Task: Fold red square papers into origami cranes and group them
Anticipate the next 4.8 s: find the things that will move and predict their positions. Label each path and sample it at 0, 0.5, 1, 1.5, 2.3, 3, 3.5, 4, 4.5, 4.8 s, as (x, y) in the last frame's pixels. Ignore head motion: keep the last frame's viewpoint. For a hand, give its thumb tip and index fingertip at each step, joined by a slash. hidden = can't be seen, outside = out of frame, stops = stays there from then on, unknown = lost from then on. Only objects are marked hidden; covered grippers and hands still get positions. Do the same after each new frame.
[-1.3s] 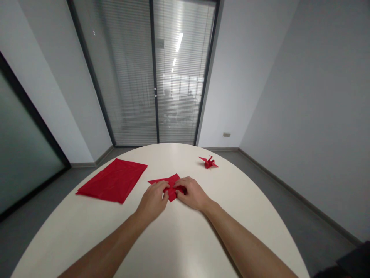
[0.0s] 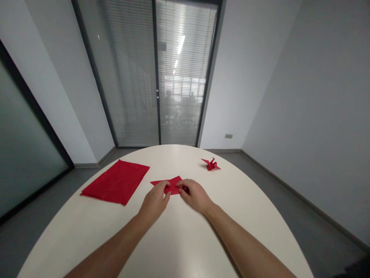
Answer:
left hand: (167, 192)/(171, 187) (167, 194)/(173, 189) (173, 196)/(174, 187) (172, 199)/(178, 188) (173, 200)/(179, 189) (173, 199)/(178, 189) (172, 202)/(178, 189) (174, 199)/(176, 184) (173, 196)/(172, 177) (170, 193)/(170, 177)
right hand: (182, 191)/(177, 188) (179, 191)/(177, 195) (184, 185)/(182, 180) (188, 186)/(182, 186) (183, 189)/(179, 186) (177, 201)/(176, 185) (180, 194)/(176, 182) (182, 190)/(178, 180) (185, 190)/(180, 189) (185, 186)/(182, 186)

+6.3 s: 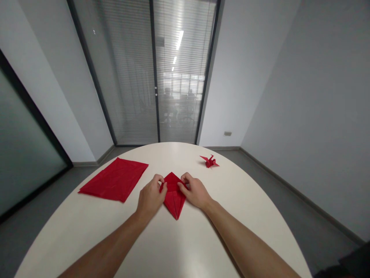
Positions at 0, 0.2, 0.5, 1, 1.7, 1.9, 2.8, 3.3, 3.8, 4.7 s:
partly folded red origami paper: (173, 194) (174, 193) (176, 193) (176, 193) (173, 196) (173, 195) (174, 195) (175, 190) (176, 187) (175, 186)
left hand: (164, 183)/(163, 183) (165, 183)/(164, 182) (166, 183)/(168, 183) (164, 184)/(172, 185) (166, 186)/(171, 183) (166, 186)/(171, 181) (171, 193)/(177, 190) (173, 196)/(178, 189) (174, 195)/(177, 191) (167, 191)/(172, 189)
right hand: (180, 184)/(181, 183) (180, 183)/(182, 183) (180, 183)/(182, 183) (180, 182)/(183, 183) (180, 183)/(177, 185) (181, 186)/(176, 183) (181, 190)/(172, 183) (181, 188)/(178, 181) (183, 184)/(180, 178) (180, 185)/(176, 187)

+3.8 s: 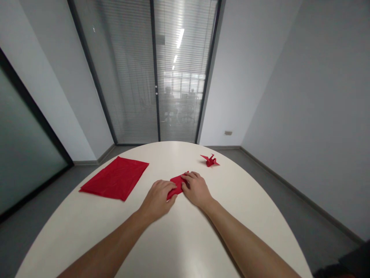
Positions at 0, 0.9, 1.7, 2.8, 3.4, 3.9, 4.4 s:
partly folded red origami paper: (176, 186) (175, 185) (176, 181) (171, 183) (171, 185) (172, 184) (170, 181)
left hand: (174, 193)/(178, 189) (167, 190)/(173, 188) (171, 194)/(179, 188) (169, 190)/(173, 188) (163, 187)/(170, 181) (166, 189)/(172, 182) (169, 193)/(172, 180)
right hand: (183, 182)/(180, 177) (180, 184)/(176, 186) (180, 185)/(175, 181) (177, 190)/(170, 186) (182, 188)/(171, 185) (183, 186)/(173, 184) (174, 196)/(171, 180)

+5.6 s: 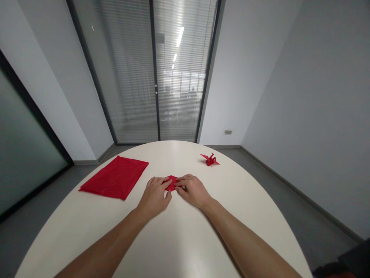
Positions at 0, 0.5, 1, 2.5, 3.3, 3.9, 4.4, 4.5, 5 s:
left hand: (168, 190)/(174, 182) (169, 188)/(173, 184) (170, 187)/(174, 183) (164, 178)/(164, 185) (175, 193)/(178, 187) (169, 189)/(174, 185) (170, 186)/(172, 186) (169, 185)/(172, 187) (166, 186)/(172, 181)
right hand: (178, 187)/(172, 187) (176, 190)/(173, 187) (176, 192)/(175, 187) (181, 176)/(184, 181) (186, 177)/(184, 180) (181, 184)/(177, 183) (179, 185)/(177, 187) (179, 184)/(178, 187) (183, 184)/(176, 183)

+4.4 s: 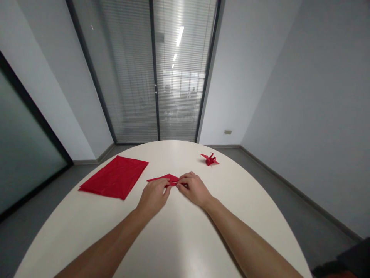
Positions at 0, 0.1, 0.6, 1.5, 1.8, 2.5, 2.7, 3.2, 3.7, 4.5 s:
left hand: (169, 186)/(172, 186) (168, 185)/(171, 186) (166, 185)/(172, 181) (170, 187)/(171, 183) (171, 189)/(172, 183) (173, 190)/(175, 183) (174, 190)/(175, 184) (172, 191)/(174, 185) (171, 196)/(175, 185) (170, 191)/(175, 182)
right hand: (178, 184)/(176, 186) (179, 184)/(177, 186) (182, 183)/(175, 183) (182, 188)/(175, 188) (179, 185)/(175, 180) (183, 184)/(174, 177) (182, 184)/(173, 177) (179, 186)/(172, 181) (177, 189)/(172, 180) (175, 202)/(171, 180)

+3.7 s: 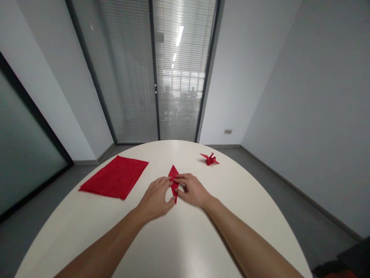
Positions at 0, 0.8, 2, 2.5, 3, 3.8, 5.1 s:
left hand: (171, 196)/(175, 184) (171, 191)/(175, 182) (173, 192)/(181, 189) (173, 192)/(180, 188) (168, 191)/(177, 186) (168, 190)/(176, 186) (165, 188)/(172, 188)
right hand: (177, 189)/(172, 180) (175, 202)/(172, 180) (182, 182)/(181, 172) (183, 182)/(185, 165) (182, 182)/(186, 163) (181, 185)/(182, 163) (177, 186)/(178, 184)

